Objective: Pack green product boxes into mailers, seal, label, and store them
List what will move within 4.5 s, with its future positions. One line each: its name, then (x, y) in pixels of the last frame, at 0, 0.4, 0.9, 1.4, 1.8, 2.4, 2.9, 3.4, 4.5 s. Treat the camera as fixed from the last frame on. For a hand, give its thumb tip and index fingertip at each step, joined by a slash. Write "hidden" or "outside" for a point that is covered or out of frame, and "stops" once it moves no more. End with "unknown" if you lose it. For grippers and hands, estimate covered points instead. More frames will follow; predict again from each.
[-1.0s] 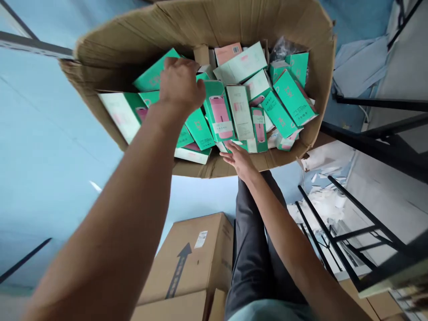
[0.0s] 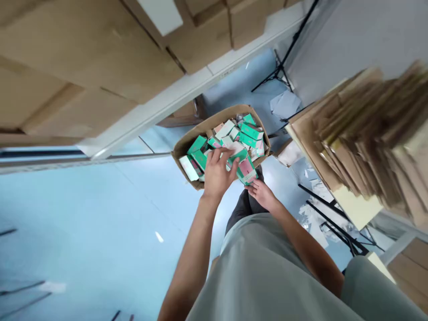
green product box with pink bottle picture: (243, 167) (359, 234) outside outside outside outside outside outside outside
left hand: (237, 158)/(236, 154) (378, 254)/(382, 245) outside outside outside outside outside outside outside
right hand: (251, 179)/(251, 180) (343, 238)/(330, 232) outside/(361, 319) outside outside outside outside outside outside

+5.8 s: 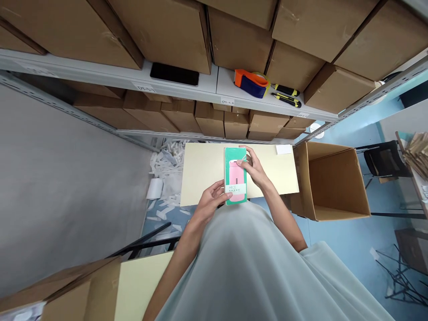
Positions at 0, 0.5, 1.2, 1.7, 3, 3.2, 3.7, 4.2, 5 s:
green product box with pink bottle picture: (235, 176) (236, 175) (226, 170) (236, 171) (228, 172) (223, 182) (238, 160) (239, 182) (229, 172)
left hand: (234, 193)/(229, 181) (235, 193)/(224, 178) (231, 186)/(216, 177) (228, 189)/(228, 178) (208, 162)/(220, 171) (208, 159)/(220, 168) (212, 165)/(219, 170) (250, 176)/(246, 166) (227, 184)/(215, 176)
right hand: (236, 159)/(237, 146) (232, 165)/(240, 148) (228, 167)/(241, 145) (238, 160)/(244, 144) (227, 189)/(231, 177) (224, 204)/(225, 196) (255, 155)/(259, 151) (243, 169)/(240, 173) (240, 162)/(244, 164)

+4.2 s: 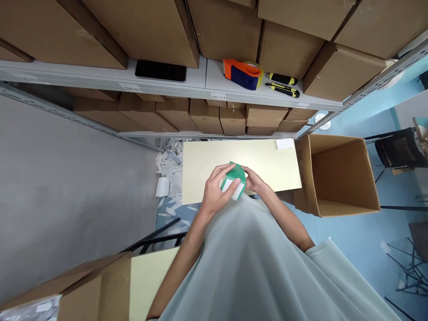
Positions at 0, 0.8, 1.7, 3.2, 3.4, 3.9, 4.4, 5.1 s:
green product box with pink bottle picture: (233, 181) (225, 170) (193, 158) stops
brown cardboard mailer with white labels: hidden hidden hidden outside outside outside outside (165, 265)
left hand: (240, 177)/(238, 165) (221, 184)/(210, 176) unknown
right hand: (239, 166)/(236, 171) (236, 160)/(241, 162) (191, 149)/(195, 142) outside outside outside outside (228, 224)/(231, 206)

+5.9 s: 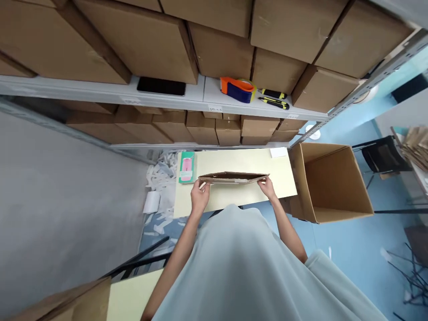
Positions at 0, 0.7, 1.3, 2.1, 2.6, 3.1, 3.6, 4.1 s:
brown cardboard mailer with white labels: (233, 178) (235, 176) (240, 171) (239, 169) (239, 166) (239, 168) (241, 176) (240, 176)
left hand: (207, 182)/(206, 178) (214, 176)/(212, 177) (235, 179)/(231, 175) (223, 169)/(224, 166) (225, 168)/(225, 165) (226, 165)/(224, 166) (226, 168)/(227, 167) (225, 167)/(224, 164)
right hand: (258, 181)/(259, 178) (255, 180)/(257, 175) (248, 178)/(247, 171) (255, 171)/(252, 168) (256, 166)/(252, 163) (255, 162)/(257, 158) (256, 165)/(256, 164) (254, 165)/(256, 159)

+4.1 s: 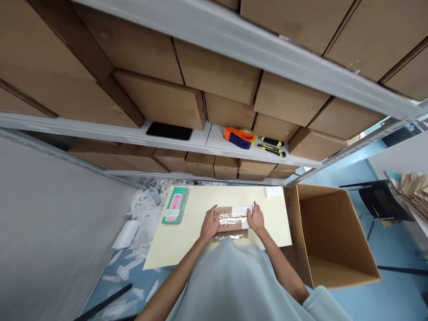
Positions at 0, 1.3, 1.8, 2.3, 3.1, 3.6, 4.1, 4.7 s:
orange and blue tape dispenser: (239, 137) (237, 184) (237, 211) (232, 226) (233, 236) (231, 237) (236, 214) (235, 215)
left hand: (218, 209)/(218, 204) (231, 203)/(230, 199) (225, 225)/(222, 213) (221, 231)/(219, 219) (217, 235)/(220, 234) (208, 231)/(209, 232) (203, 218)/(203, 220) (210, 218)/(211, 221)
right hand: (250, 208)/(252, 200) (236, 195)/(235, 189) (233, 223)/(233, 216) (235, 243)/(238, 235) (236, 253)/(248, 247) (233, 244)/(247, 239) (235, 220)/(246, 219) (234, 222)/(243, 220)

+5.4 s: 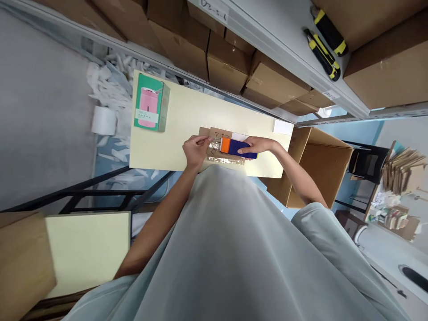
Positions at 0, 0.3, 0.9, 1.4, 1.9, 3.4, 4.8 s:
brown cardboard mailer with white labels: (224, 146) (224, 146) (224, 146) (224, 146) (224, 146) (224, 146) (236, 139)
orange and blue tape dispenser: (239, 148) (250, 152) (282, 156) (269, 154) (273, 150) outside outside
left hand: (212, 139)/(211, 138) (212, 139)/(212, 139) (215, 140)/(212, 140) (212, 140)/(209, 136) (218, 136)/(211, 130) (212, 141)/(203, 127) (211, 144)/(214, 137)
right hand: (234, 157)/(239, 155) (250, 162)/(253, 160) (286, 164)/(288, 164) (270, 160)/(275, 162) (270, 155)/(271, 155) (261, 138)/(271, 126) (262, 151)/(260, 144)

